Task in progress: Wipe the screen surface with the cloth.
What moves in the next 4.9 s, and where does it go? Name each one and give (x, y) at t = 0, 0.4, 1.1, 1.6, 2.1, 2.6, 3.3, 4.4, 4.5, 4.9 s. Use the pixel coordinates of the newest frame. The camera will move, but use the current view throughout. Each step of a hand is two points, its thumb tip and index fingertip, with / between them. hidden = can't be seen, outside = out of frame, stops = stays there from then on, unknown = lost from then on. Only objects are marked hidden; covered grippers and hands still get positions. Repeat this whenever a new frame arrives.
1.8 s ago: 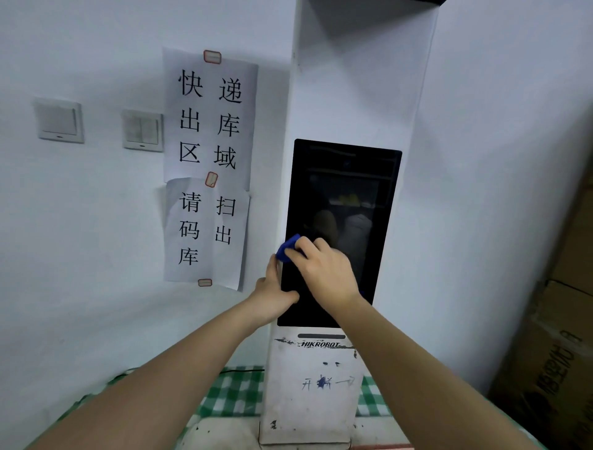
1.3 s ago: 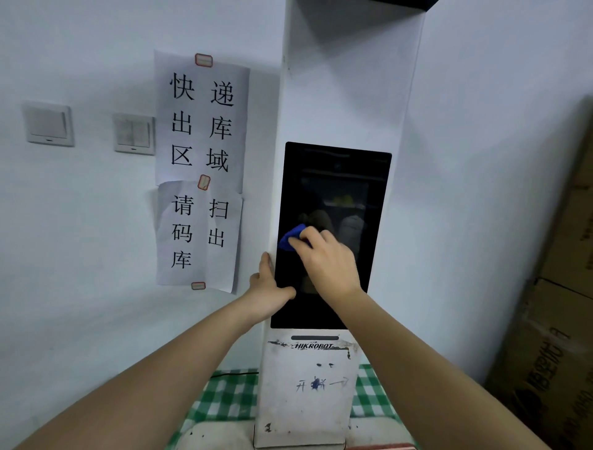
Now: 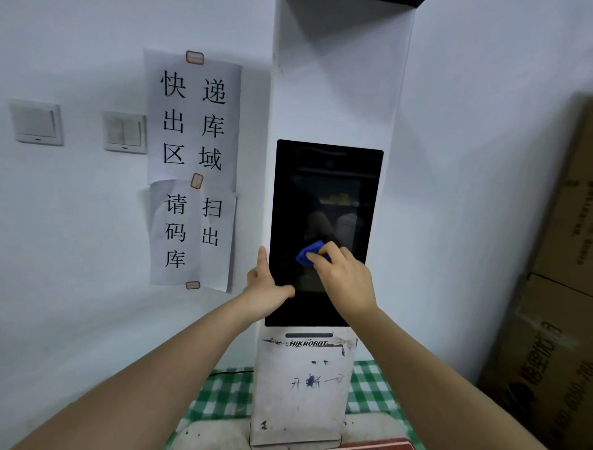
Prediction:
blue cloth: (309, 253) (321, 253) (345, 237) (357, 233) (363, 238) (366, 243) (364, 257) (335, 271) (344, 259) (332, 261)
left hand: (292, 289)/(261, 245) (291, 289)/(262, 245) (295, 290)/(263, 245) (295, 289)/(263, 245) (295, 291)/(262, 246) (295, 290)/(263, 245) (293, 293)/(264, 245) (287, 300)/(262, 244) stops
right hand: (330, 281)/(315, 254) (334, 276)/(325, 252) (353, 252)/(351, 238) (365, 243)/(363, 231) (370, 248)/(368, 237) (372, 250)/(370, 239) (367, 265)/(367, 254) (340, 281)/(338, 270) (348, 270)/(347, 258) (338, 272)/(336, 259)

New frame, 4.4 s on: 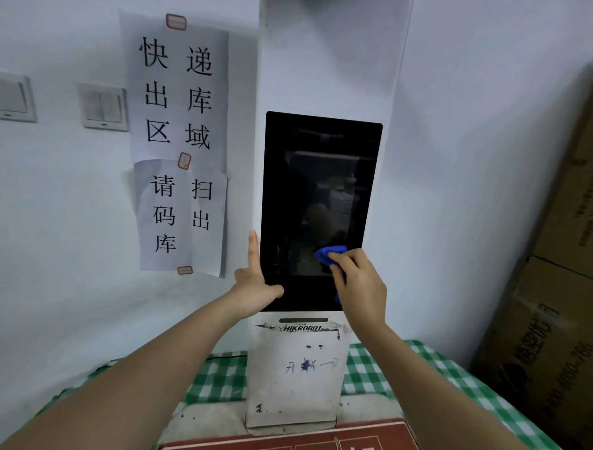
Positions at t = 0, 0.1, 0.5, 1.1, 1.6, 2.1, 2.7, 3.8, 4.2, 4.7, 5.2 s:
blue cloth: (330, 254) (340, 242) (327, 244) (330, 228) (316, 224) (314, 220) (292, 226) (262, 256) (264, 249) (272, 253) (277, 253)
left hand: (279, 286)/(252, 226) (280, 286)/(253, 227) (279, 289)/(254, 228) (284, 283)/(254, 229) (280, 283)/(252, 229) (278, 284)/(253, 230) (275, 283)/(253, 229) (268, 288)/(266, 260) (270, 287)/(262, 259) (272, 288)/(266, 268) (273, 290)/(262, 266)
right hand: (335, 265)/(334, 253) (343, 254)/(343, 241) (333, 256)/(331, 242) (330, 239)/(333, 226) (317, 237)/(320, 222) (314, 232)/(317, 218) (293, 244)/(294, 226) (279, 288)/(267, 261) (276, 281)/(268, 254) (280, 281)/(275, 256) (282, 277)/(280, 255)

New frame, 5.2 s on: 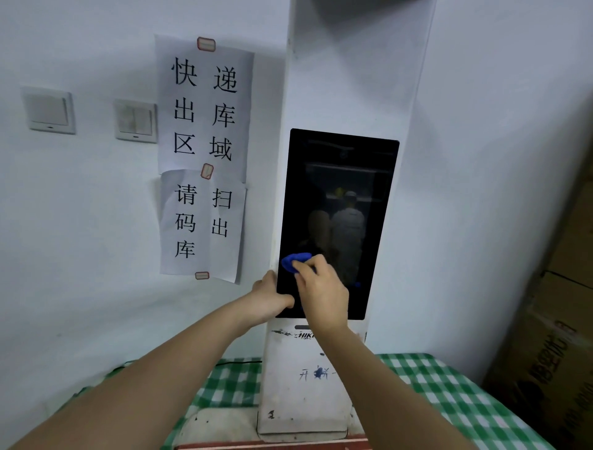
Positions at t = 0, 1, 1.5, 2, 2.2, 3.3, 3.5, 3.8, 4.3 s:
blue cloth: (296, 262) (286, 274) (300, 280) (330, 268) (345, 262) (363, 272) (370, 271) stops
left hand: (292, 297)/(281, 273) (287, 308)/(284, 273) (290, 310)/(271, 274) (292, 309)/(271, 274) (298, 304)/(270, 263) (307, 302)/(272, 261) (307, 301)/(272, 259) (306, 302)/(272, 259) (303, 304)/(269, 264)
right hand: (300, 285)/(298, 264) (294, 300)/(289, 277) (319, 305)/(305, 285) (340, 288)/(335, 272) (348, 276)/(348, 261) (372, 287)/(368, 275) (376, 284)/(374, 272) stops

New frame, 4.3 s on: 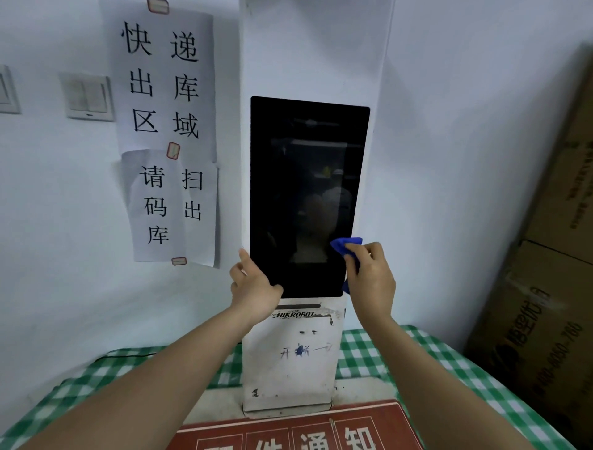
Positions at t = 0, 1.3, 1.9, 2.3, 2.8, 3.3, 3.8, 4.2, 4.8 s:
blue cloth: (347, 247) (318, 257) (303, 252) (296, 250) (281, 249) (260, 253) (248, 267) (253, 268) (253, 290)
left hand: (275, 283)/(239, 245) (272, 297)/(239, 247) (271, 298)/(238, 248) (271, 297)/(239, 249) (260, 302)/(241, 248) (255, 303)/(240, 258) (250, 307)/(244, 274) (251, 313)/(239, 283) (251, 313)/(230, 283)
right hand: (350, 255)/(349, 244) (321, 265)/(320, 255) (302, 263)/(305, 252) (297, 260)/(299, 250) (282, 261)/(283, 249) (263, 267)/(264, 253) (261, 291)/(253, 268) (261, 285)/(259, 268) (266, 314)/(256, 294)

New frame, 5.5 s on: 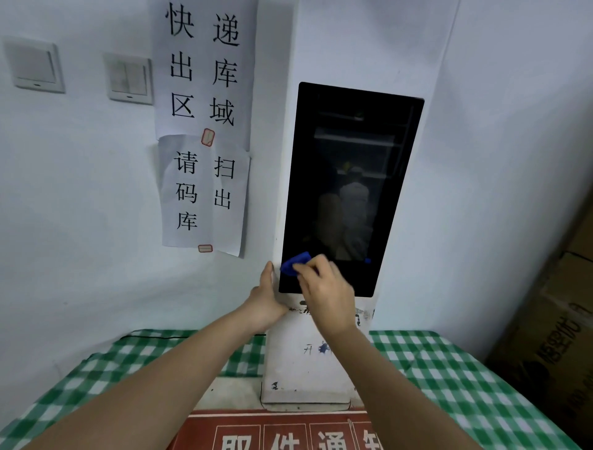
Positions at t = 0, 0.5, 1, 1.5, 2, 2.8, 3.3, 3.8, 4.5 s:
blue cloth: (295, 264) (305, 261) (316, 260) (328, 256) (338, 262) (344, 290) (358, 291) (366, 292) (380, 274)
left hand: (286, 304)/(268, 260) (293, 300)/(266, 252) (297, 296)/(270, 250) (307, 294)/(271, 247) (312, 296)/(273, 250) stops
right hand: (305, 282)/(300, 267) (315, 280)/(310, 263) (323, 276)/(321, 264) (333, 270)/(334, 259) (343, 275)/(343, 264) (355, 312)/(350, 297) (366, 311)/(363, 298) (372, 306)/(371, 296) (385, 282)/(383, 275)

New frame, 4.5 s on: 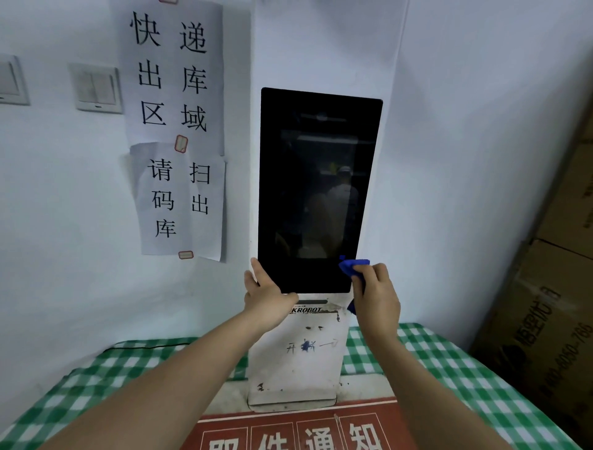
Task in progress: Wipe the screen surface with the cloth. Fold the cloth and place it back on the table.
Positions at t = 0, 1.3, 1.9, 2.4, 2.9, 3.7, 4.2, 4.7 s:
blue cloth: (354, 269) (326, 281) (318, 270) (294, 264) (275, 261) (251, 299) (255, 319) (292, 357)
left hand: (289, 295)/(250, 255) (283, 301)/(251, 255) (284, 302)/(251, 256) (274, 304)/(250, 256) (265, 310)/(249, 264) (246, 319)/(227, 278) (240, 320)/(236, 311) (278, 337)/(287, 333)
right hand: (360, 276)/(358, 270) (332, 287)/(329, 281) (320, 278)/(320, 271) (297, 275)/(297, 265) (278, 274)/(279, 265) (271, 340)/(257, 316) (247, 301)/(253, 284) (299, 324)/(287, 311)

